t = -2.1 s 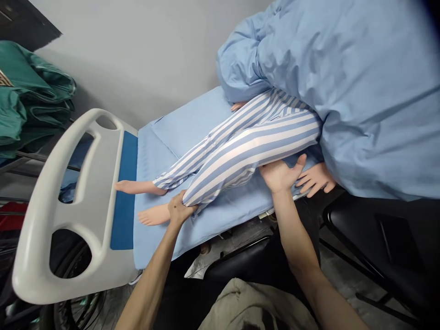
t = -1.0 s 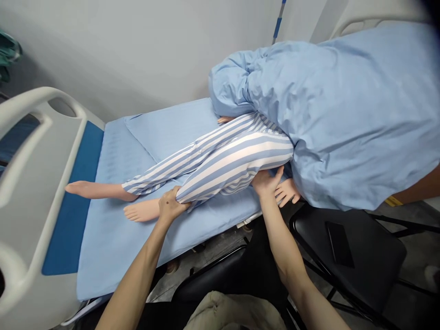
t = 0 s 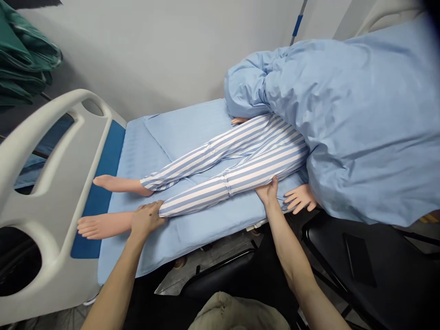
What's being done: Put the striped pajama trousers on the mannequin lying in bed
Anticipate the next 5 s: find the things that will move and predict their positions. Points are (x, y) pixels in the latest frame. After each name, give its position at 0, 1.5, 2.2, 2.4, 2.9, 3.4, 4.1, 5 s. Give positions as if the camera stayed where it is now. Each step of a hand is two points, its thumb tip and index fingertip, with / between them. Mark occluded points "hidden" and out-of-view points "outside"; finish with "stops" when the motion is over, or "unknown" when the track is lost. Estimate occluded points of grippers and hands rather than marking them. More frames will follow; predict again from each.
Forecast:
mannequin in striped pajama trousers: (230, 182) (256, 153) (275, 143) (273, 147) (263, 155) (243, 171) (232, 188) (229, 192)
left hand: (163, 216)/(164, 207) (195, 201)/(191, 192) (213, 193)/(209, 183) (211, 193)/(207, 183) unknown
right hand: (273, 174)/(266, 170) (303, 166)/(288, 161) (306, 162)/(288, 159) (304, 163)/(286, 161) (300, 164)/(284, 160) (285, 171)/(271, 166) (266, 181)/(258, 174) (259, 184)/(257, 183)

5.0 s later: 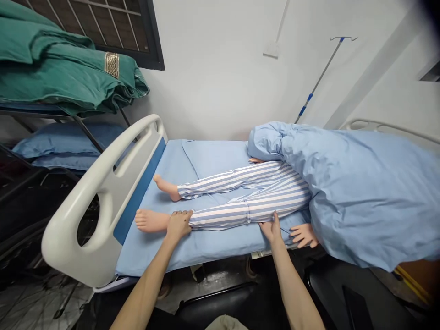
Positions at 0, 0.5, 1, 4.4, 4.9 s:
mannequin in striped pajama trousers: (247, 211) (249, 209) (241, 209) stops
left hand: (187, 223)/(193, 214) (189, 224)/(195, 215) (194, 226)/(197, 217) (180, 186)/(188, 186) unknown
right hand: (273, 210)/(270, 209) (231, 240)/(233, 238) (166, 198)/(168, 180) unknown

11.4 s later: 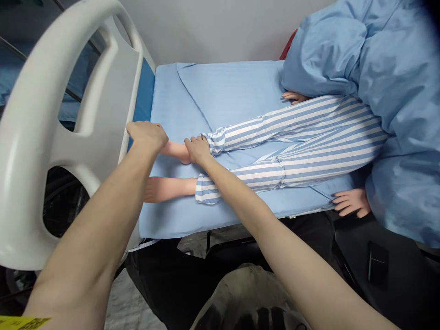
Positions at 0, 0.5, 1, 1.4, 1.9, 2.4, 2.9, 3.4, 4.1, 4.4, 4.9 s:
right hand: (189, 152)/(188, 145) (186, 156)/(188, 147) (187, 154)/(187, 147) (181, 160)/(190, 148) (175, 199)/(178, 181) (191, 190)/(187, 179) stops

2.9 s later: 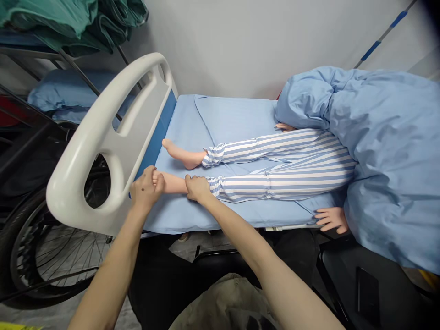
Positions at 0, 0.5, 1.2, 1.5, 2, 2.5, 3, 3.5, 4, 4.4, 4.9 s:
left hand: (160, 177)/(154, 168) (161, 168)/(160, 170) (162, 175)/(155, 169) (164, 172)/(161, 176) (167, 180)/(166, 185) (162, 171)/(161, 172) (167, 174)/(168, 176) (168, 172)/(168, 174) (172, 171)/(172, 173) (178, 180)/(180, 182) (164, 168)/(167, 167)

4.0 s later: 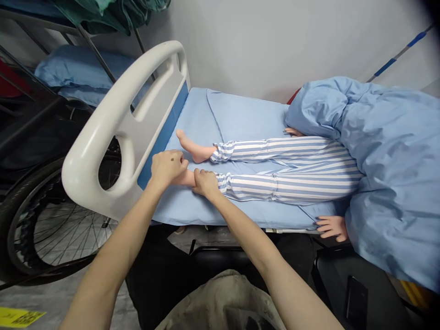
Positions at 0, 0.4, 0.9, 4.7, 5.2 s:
left hand: (184, 162)/(182, 164) (189, 172)/(190, 173) (177, 157)/(180, 157) unknown
right hand: (196, 186)/(198, 175) (196, 185)/(198, 176) (196, 187)/(198, 177) (192, 167)/(193, 171) (192, 167)/(194, 171)

